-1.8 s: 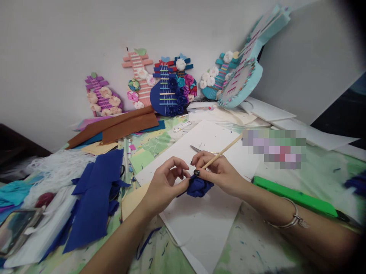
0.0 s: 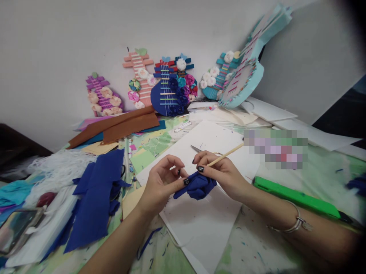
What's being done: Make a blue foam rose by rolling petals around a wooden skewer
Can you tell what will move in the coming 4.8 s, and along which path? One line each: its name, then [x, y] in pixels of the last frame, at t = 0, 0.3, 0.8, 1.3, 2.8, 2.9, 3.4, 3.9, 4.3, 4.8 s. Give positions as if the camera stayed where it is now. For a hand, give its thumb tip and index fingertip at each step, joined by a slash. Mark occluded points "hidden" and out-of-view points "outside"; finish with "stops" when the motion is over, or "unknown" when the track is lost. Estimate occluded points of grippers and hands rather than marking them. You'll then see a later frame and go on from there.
blue foam rose: [199, 186] [200, 186] [199, 186] [199, 186] [195, 184] [194, 184] [188, 175] [189, 178] [187, 174] [187, 172]
wooden skewer: [221, 158] [222, 158] [222, 159] [222, 159] [220, 160] [220, 160] [212, 151] [212, 165] [205, 169] [206, 168]
left hand: [190, 179]/[181, 167] [190, 180]/[182, 169] [191, 181]/[183, 170] [191, 181]/[183, 172] [190, 181]/[182, 174] [190, 181]/[181, 174] [184, 175]/[178, 169] [183, 174]/[183, 173] [186, 181]/[186, 158] [181, 169]/[182, 162]
right hand: [199, 167]/[204, 176] [200, 169]/[204, 176] [200, 171]/[203, 175] [200, 172]/[203, 176] [199, 172]/[200, 175] [199, 172]/[200, 175] [207, 152]/[206, 167] [200, 172]/[190, 171] [203, 169]/[193, 169] [204, 167]/[192, 164]

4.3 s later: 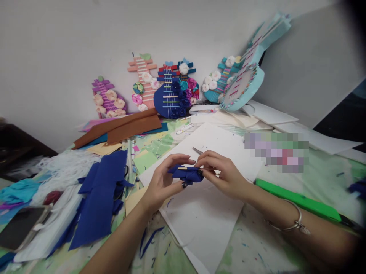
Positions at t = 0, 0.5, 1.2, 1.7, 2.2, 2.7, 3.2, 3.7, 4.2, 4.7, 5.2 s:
blue foam rose: [189, 175] [189, 173] [194, 186] [194, 192] [204, 191] [200, 183] [192, 173] [201, 192] [199, 194] [195, 185] [195, 186]
wooden skewer: [206, 170] [207, 170] [212, 171] [212, 174] [213, 171] [215, 165] [216, 164] [218, 170] [213, 178] [209, 171] [211, 175]
left hand: [188, 181]/[188, 159] [183, 170]/[184, 163] [193, 181]/[197, 175] [196, 179]/[196, 175] [195, 181]/[196, 179] [192, 175]/[194, 175] [181, 167]/[184, 165] [186, 170]/[192, 184] [202, 188]/[199, 174] [198, 182]/[193, 173] [198, 186]/[193, 179]
right hand: [204, 170]/[195, 170] [205, 169]/[194, 165] [197, 180]/[195, 172] [199, 175]/[203, 178] [203, 172]/[205, 173] [203, 164]/[208, 167] [208, 160]/[210, 165] [206, 167]/[207, 170] [200, 175]/[201, 178] [202, 175]/[203, 173] [200, 179]/[202, 175]

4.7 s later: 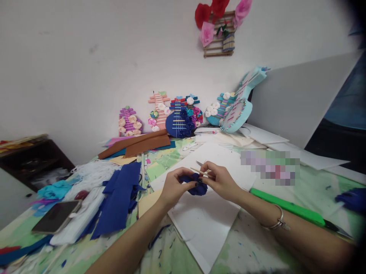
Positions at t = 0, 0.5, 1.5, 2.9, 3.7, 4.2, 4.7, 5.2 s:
wooden skewer: [208, 176] [210, 179] [209, 181] [213, 173] [219, 172] [220, 173] stops
left hand: [199, 183]/[195, 177] [199, 185]/[196, 181] [198, 181]/[193, 181] [198, 181]/[198, 176] [192, 174]/[198, 177] [195, 178]/[199, 175] stops

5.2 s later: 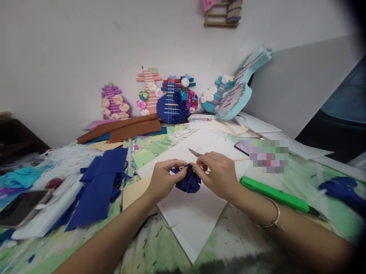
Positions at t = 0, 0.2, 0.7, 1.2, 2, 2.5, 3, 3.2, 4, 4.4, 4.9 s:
blue foam rose: [188, 180] [188, 178] [188, 175] [190, 173] [188, 174] [190, 177] [191, 169] stops
wooden skewer: [216, 162] [216, 162] [214, 159] [215, 157] [217, 153] [215, 153] [195, 135] [193, 135] [194, 134] [197, 135] [199, 136]
left hand: [187, 168]/[189, 167] [187, 169]/[190, 166] [187, 170]/[190, 168] [188, 168]/[192, 166] [188, 171]/[192, 170] [188, 173]/[194, 173] [188, 165]/[191, 161] stops
right hand: [193, 163]/[200, 168] [193, 163]/[199, 167] [193, 165]/[197, 166] [196, 164]/[198, 164] [195, 166]/[197, 168] [195, 168]/[196, 170] [193, 172]/[189, 160] stops

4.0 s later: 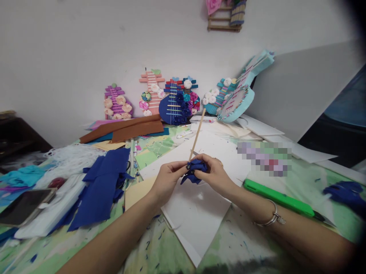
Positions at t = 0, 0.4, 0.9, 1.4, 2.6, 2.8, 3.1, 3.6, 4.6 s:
blue foam rose: [195, 171] [195, 171] [195, 173] [195, 173] [195, 186] [194, 182] [194, 180] stops
wooden skewer: [197, 135] [200, 137] [203, 138] [200, 139] [215, 163] stops
left hand: [192, 166]/[196, 163] [192, 166]/[193, 163] [194, 167]/[195, 164] [194, 168]/[188, 164] [195, 176]/[188, 171] [193, 171]/[187, 169] [192, 169]/[185, 166] [190, 169]/[185, 166] [193, 169]/[188, 166]
right hand: [196, 172]/[192, 163] [195, 172]/[191, 163] [196, 173]/[191, 163] [197, 172]/[191, 162] [193, 172]/[192, 172] [194, 169]/[192, 169] [196, 167]/[194, 166] [197, 166]/[196, 163] [197, 167]/[195, 163]

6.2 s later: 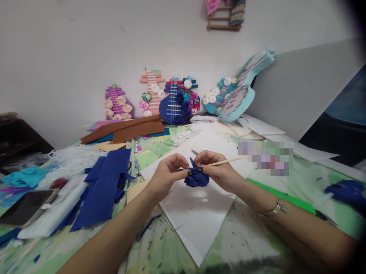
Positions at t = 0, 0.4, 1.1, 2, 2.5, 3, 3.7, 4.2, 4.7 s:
blue foam rose: [197, 177] [195, 176] [195, 174] [184, 165] [185, 165] [185, 166] [194, 176] [195, 178] [197, 182]
wooden skewer: [218, 163] [218, 165] [217, 163] [214, 160] [212, 159] [211, 162] [207, 163] [208, 164] [208, 167]
left hand: [193, 171]/[187, 167] [193, 173]/[187, 169] [195, 174]/[189, 170] [182, 166]/[179, 163] [184, 169]/[180, 165] [184, 168]/[180, 165] [192, 178]/[190, 172] [194, 180]/[192, 174] [196, 175]/[197, 170]
right hand: [200, 169]/[197, 162] [198, 171]/[196, 165] [198, 172]/[197, 165] [200, 160]/[198, 157] [202, 160]/[199, 164] [202, 160]/[198, 164] [197, 169]/[196, 167] [196, 172]/[200, 171] [198, 171]/[200, 172]

